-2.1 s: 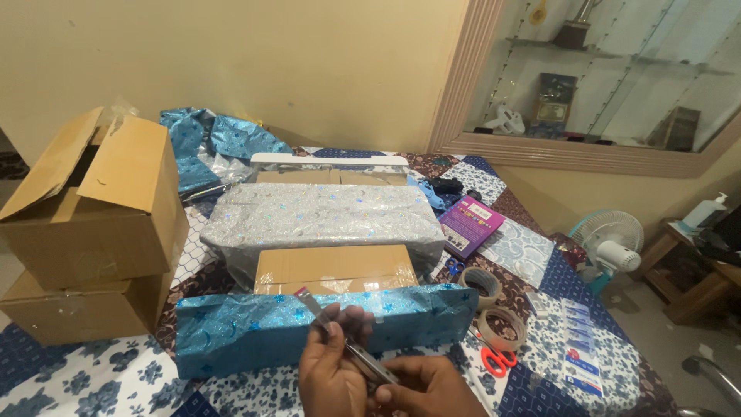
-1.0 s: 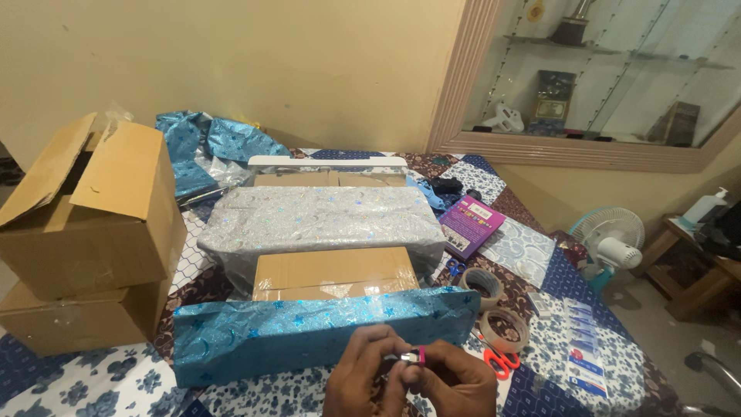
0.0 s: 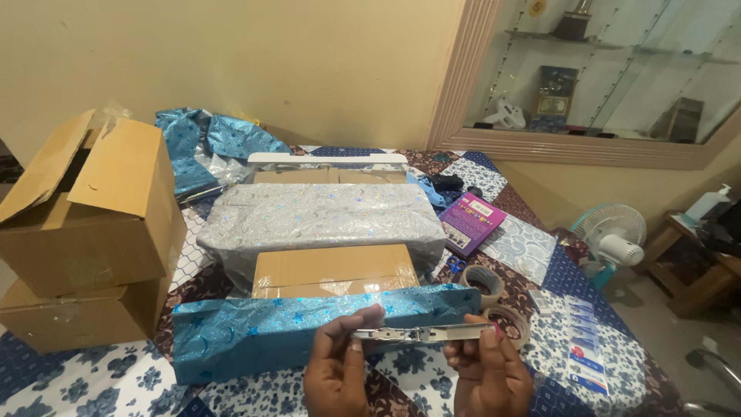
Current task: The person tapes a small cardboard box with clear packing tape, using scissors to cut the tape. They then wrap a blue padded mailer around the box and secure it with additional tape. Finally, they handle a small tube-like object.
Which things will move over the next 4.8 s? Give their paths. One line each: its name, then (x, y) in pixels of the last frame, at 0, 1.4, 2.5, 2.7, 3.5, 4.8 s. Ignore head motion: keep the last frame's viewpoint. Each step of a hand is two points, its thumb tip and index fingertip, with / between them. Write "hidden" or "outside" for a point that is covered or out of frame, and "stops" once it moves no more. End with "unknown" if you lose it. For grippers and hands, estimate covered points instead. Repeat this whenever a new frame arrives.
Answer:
small metal stapler with pink ends: (426, 334) (345, 363) (343, 359) (343, 359) (371, 337) (381, 342)
left hand: (354, 340)/(363, 322) (324, 345)/(325, 307) (345, 365)/(322, 307) (347, 365)/(319, 307) (369, 349)/(370, 324) (386, 355)/(376, 325)
right hand: (493, 334)/(471, 321) (387, 389)/(377, 380) (374, 399)/(360, 394) (377, 386)/(360, 388) (388, 359)/(388, 397) (395, 337)/(381, 339)

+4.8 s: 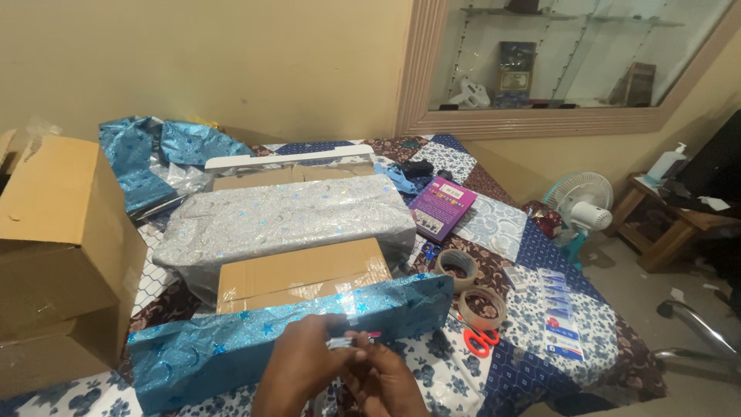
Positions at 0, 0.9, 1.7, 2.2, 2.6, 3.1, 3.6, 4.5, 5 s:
small metal stapler with pink ends: (353, 341) (371, 333) (374, 341) (368, 317) (356, 328) (350, 335) (372, 324) (363, 308) (362, 307)
left hand: (357, 354)/(346, 324) (367, 339)/(349, 326) (382, 364)/(370, 322) (353, 352)/(346, 303) (376, 346)/(324, 301) (347, 348)/(321, 306) (332, 332)/(299, 306) (379, 340)/(368, 327) (395, 343)/(377, 324)
right hand: (368, 333)/(354, 337) (382, 325)/(382, 335) (382, 332)/(377, 332) (391, 328)/(376, 326) (374, 341)/(371, 329) (362, 348)/(366, 332) (398, 326)/(398, 329) (400, 337)/(396, 337) (405, 339)/(385, 322)

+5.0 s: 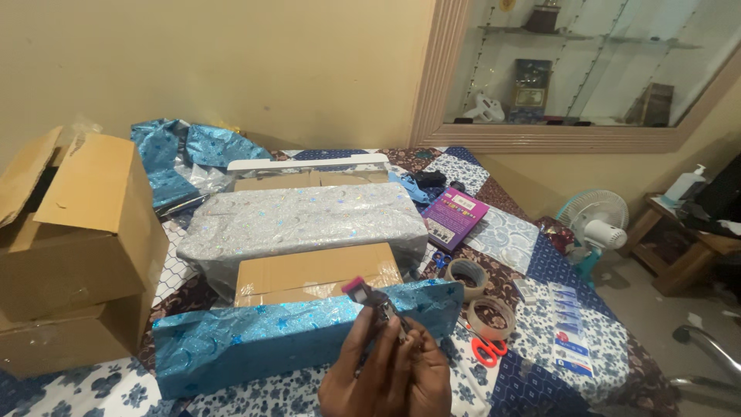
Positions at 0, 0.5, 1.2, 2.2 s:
small metal stapler with pink ends: (376, 305) (361, 312) (350, 323) (331, 312)
left hand: (408, 338)/(392, 319) (368, 328)/(354, 302) (344, 333)/(346, 313) (333, 325)/(324, 310)
right hand: (417, 339)/(397, 322) (393, 339)/(390, 322) (375, 350)/(374, 339) (372, 351)/(369, 343)

